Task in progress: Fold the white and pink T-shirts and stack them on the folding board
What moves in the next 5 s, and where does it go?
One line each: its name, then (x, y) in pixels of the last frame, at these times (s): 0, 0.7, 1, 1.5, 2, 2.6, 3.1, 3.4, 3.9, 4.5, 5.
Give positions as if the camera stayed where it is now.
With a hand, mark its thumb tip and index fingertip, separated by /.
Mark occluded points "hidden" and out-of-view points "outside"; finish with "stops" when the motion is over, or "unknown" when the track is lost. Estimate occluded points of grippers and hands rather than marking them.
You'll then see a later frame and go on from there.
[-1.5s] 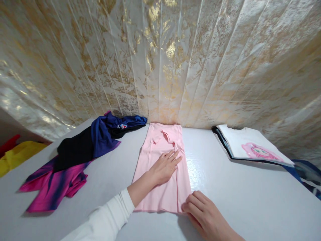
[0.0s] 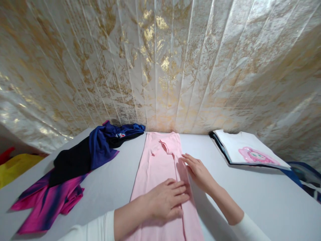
pink T-shirt: (162, 181) (164, 168) (164, 168) (163, 163) stops
left hand: (186, 215)/(192, 199) (187, 186)/(187, 168) (188, 187)/(188, 172) (160, 155)/(166, 155) (159, 145)/(165, 144) (161, 144)/(164, 145) (162, 145)/(165, 145) (154, 140)/(158, 137) (156, 148)/(160, 142) (150, 162)/(155, 160) (151, 158)/(156, 157)
right hand: (188, 165)/(180, 159) (176, 137)/(176, 134) (175, 136)/(175, 133) (167, 145)/(166, 142) (170, 140)/(169, 144) (169, 140)/(169, 142) (171, 139)/(170, 142) (166, 144)/(162, 145) (169, 143)/(166, 139) (165, 154)/(158, 152) (162, 155)/(156, 152)

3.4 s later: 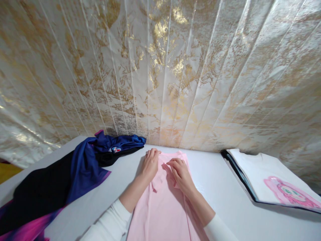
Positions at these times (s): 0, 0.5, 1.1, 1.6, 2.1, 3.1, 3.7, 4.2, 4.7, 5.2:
left hand: (156, 158)/(162, 154) (158, 170)/(164, 161) (150, 193)/(157, 191) (152, 187)/(158, 187) (160, 172)/(163, 170) (163, 161)/(165, 161) (195, 192)/(191, 175) (200, 195)/(192, 174) (199, 196)/(198, 185) (130, 200)/(139, 184)
right hand: (172, 167)/(167, 167) (176, 165)/(171, 159) (170, 181)/(162, 180) (167, 182)/(158, 179) (184, 182)/(179, 177) (185, 196)/(178, 191) (187, 155)/(180, 154) (183, 152)/(182, 152) (190, 161)/(183, 159) (178, 200)/(177, 180)

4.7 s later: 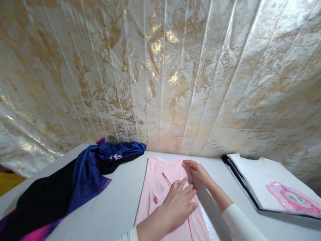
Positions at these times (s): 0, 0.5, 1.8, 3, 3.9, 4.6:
pink T-shirt: (170, 201) (168, 208) (168, 208) (171, 217) (172, 219) (170, 220)
left hand: (199, 204)/(199, 192) (129, 209)/(139, 192) outside outside outside outside
right hand: (190, 167)/(183, 165) (179, 208)/(177, 187) outside/(187, 228) outside outside outside

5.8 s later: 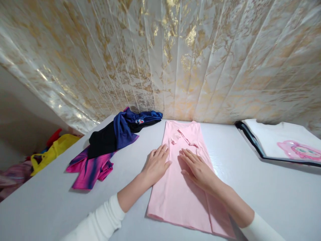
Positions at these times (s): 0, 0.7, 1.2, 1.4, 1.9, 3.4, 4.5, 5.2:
pink T-shirt: (185, 171) (186, 150) (185, 151) (186, 151) (185, 152) (185, 157) stops
left hand: (170, 161)/(170, 150) (175, 143)/(172, 135) (174, 143)/(173, 135) (172, 141)/(173, 135) (169, 137)/(169, 133) (165, 126)/(167, 127) (168, 143)/(171, 143) (158, 186)/(160, 188)
right hand: (184, 168)/(179, 155) (172, 178)/(165, 172) (171, 178)/(164, 179) (168, 184)/(161, 184) (164, 181)/(161, 182) (165, 190)/(165, 199) (169, 180)/(163, 186) (172, 189)/(164, 190)

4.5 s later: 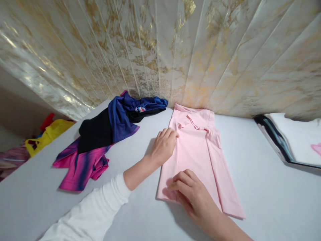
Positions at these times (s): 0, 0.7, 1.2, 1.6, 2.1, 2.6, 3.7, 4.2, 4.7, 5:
pink T-shirt: (195, 154) (197, 157) (198, 157) (198, 157) (198, 156) (198, 157) (200, 163) (195, 154) (194, 159) (197, 170)
left hand: (174, 138)/(178, 139) (162, 193)/(164, 196) (159, 193)/(164, 197) (160, 196)/(166, 202) (166, 197)/(167, 200) (163, 200)/(168, 201) (171, 182)/(181, 172) (172, 183)/(179, 170) (171, 195)/(180, 179) (165, 182)/(172, 163)
right hand: (177, 188)/(169, 195) (179, 198)/(170, 200) (176, 191)/(168, 195) (177, 189)/(168, 193) (182, 194)/(170, 195) (179, 191)/(170, 195) (190, 146)/(179, 142) (173, 124)/(173, 117) (170, 118)/(170, 111) (182, 135)/(176, 122)

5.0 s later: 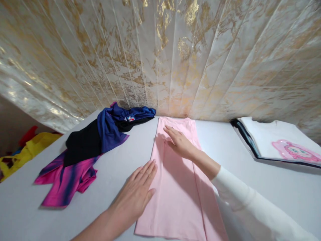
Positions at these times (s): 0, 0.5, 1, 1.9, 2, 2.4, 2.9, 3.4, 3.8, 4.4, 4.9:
pink T-shirt: (178, 174) (178, 174) (178, 174) (178, 169) (178, 169) (178, 171) (179, 172) (179, 172) (180, 173) (177, 156) (177, 156)
left hand: (153, 188)/(159, 168) (162, 177)/(161, 160) (171, 218)/(171, 220) (166, 219)/(166, 223) (165, 219)/(167, 224) (162, 227)/(165, 228) (203, 222)/(204, 225) (206, 221)/(201, 222) (214, 235)/(214, 226) (203, 201)/(209, 189) (205, 189)/(207, 172)
right hand: (169, 141)/(163, 130) (175, 170)/(174, 154) (189, 188)/(182, 173) (184, 219)/(179, 225) (185, 221)/(179, 225) (187, 226)/(186, 234) (192, 170)/(184, 165) (188, 171)/(185, 157) (195, 164)/(192, 149) (186, 134)/(184, 127) (193, 131)/(188, 124)

